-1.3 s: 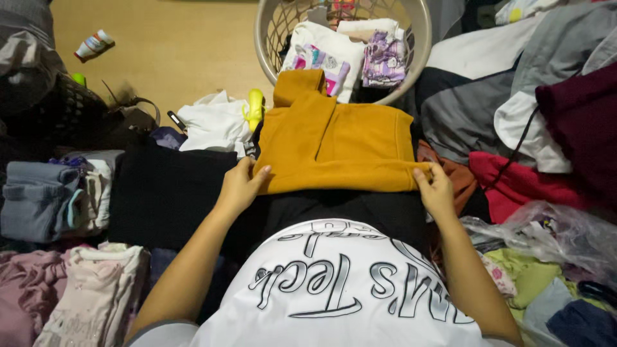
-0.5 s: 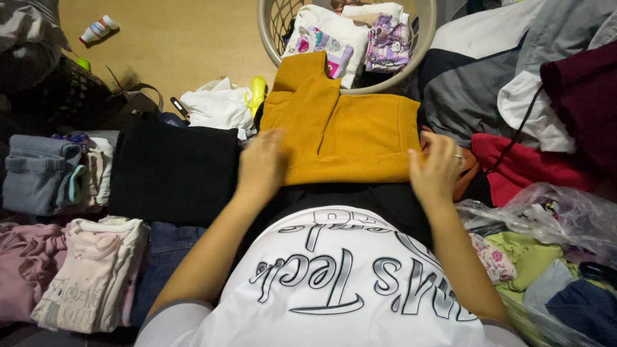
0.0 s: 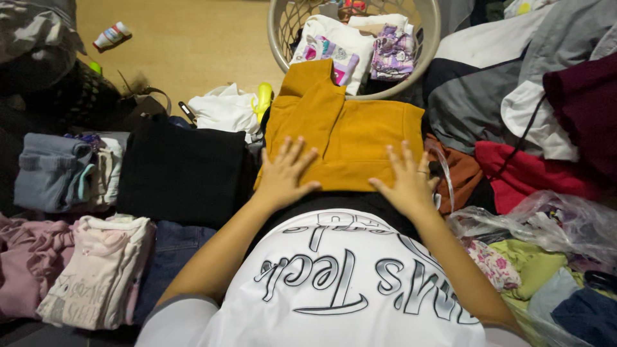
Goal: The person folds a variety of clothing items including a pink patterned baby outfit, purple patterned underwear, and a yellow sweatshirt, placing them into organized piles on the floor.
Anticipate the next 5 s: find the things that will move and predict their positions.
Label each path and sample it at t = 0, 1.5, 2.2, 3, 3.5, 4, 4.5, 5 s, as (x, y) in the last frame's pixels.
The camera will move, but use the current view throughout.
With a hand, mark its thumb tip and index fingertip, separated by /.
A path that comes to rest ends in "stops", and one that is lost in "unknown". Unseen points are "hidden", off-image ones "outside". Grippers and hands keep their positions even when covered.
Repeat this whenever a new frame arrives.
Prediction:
mustard yellow sweatshirt: (341, 141) (339, 137) (338, 138) (342, 148) (338, 153) (335, 150) (352, 149) (349, 152)
left hand: (316, 185)/(313, 151) (289, 169)/(301, 158) (283, 78)/(276, 77) (277, 134)/(283, 124) (293, 139)/(283, 139) (301, 151)/(306, 145) (316, 138)/(315, 137) (309, 136)/(300, 122)
right hand: (370, 184)/(387, 149) (402, 165)/(399, 163) (394, 110)/(402, 94) (418, 129)/(410, 120) (376, 122)/(371, 112) (312, 97)/(320, 80) (411, 131)/(408, 124) (411, 143)/(425, 138)

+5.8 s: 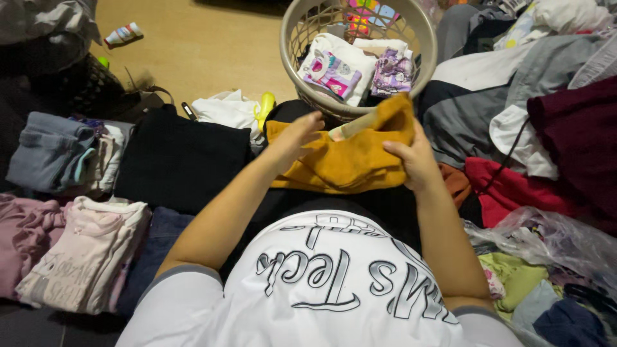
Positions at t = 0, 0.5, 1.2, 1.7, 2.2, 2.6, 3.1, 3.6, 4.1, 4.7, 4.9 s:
mustard yellow sweatshirt: (345, 156) (311, 160) (306, 148) (309, 146) (305, 151) (300, 145) (294, 156) (293, 153) (307, 149) (296, 140) (297, 154)
left hand: (312, 119)/(321, 114) (298, 116)/(319, 122) (301, 118)/(315, 121) (305, 121)/(303, 123) (288, 137)/(285, 120) (283, 119)/(288, 130) (275, 137)/(275, 147) (314, 147)/(306, 124) (312, 149)/(301, 118) (281, 140)/(291, 132) (283, 157)/(292, 126)
right hand: (384, 146)/(393, 113) (309, 137)/(313, 108) (301, 180)/(307, 142) (313, 169)/(310, 152) (298, 160)/(293, 151) (286, 159)/(278, 148) (290, 167)/(285, 138) (293, 190)/(298, 138) (319, 145)/(317, 124) (283, 197)/(282, 166) (299, 160)/(300, 132)

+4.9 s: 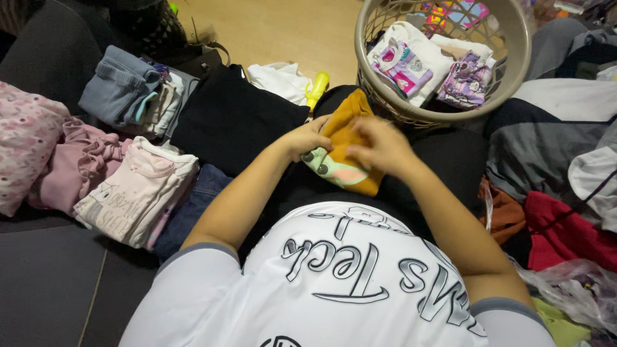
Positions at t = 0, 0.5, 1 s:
mustard yellow sweatshirt: (347, 149) (281, 132) (185, 232)
left hand: (332, 149)/(347, 120) (249, 126)/(274, 81) (149, 239)/(158, 199)
right hand: (348, 156)/(356, 129) (294, 121)/(283, 118) (204, 211)/(202, 201)

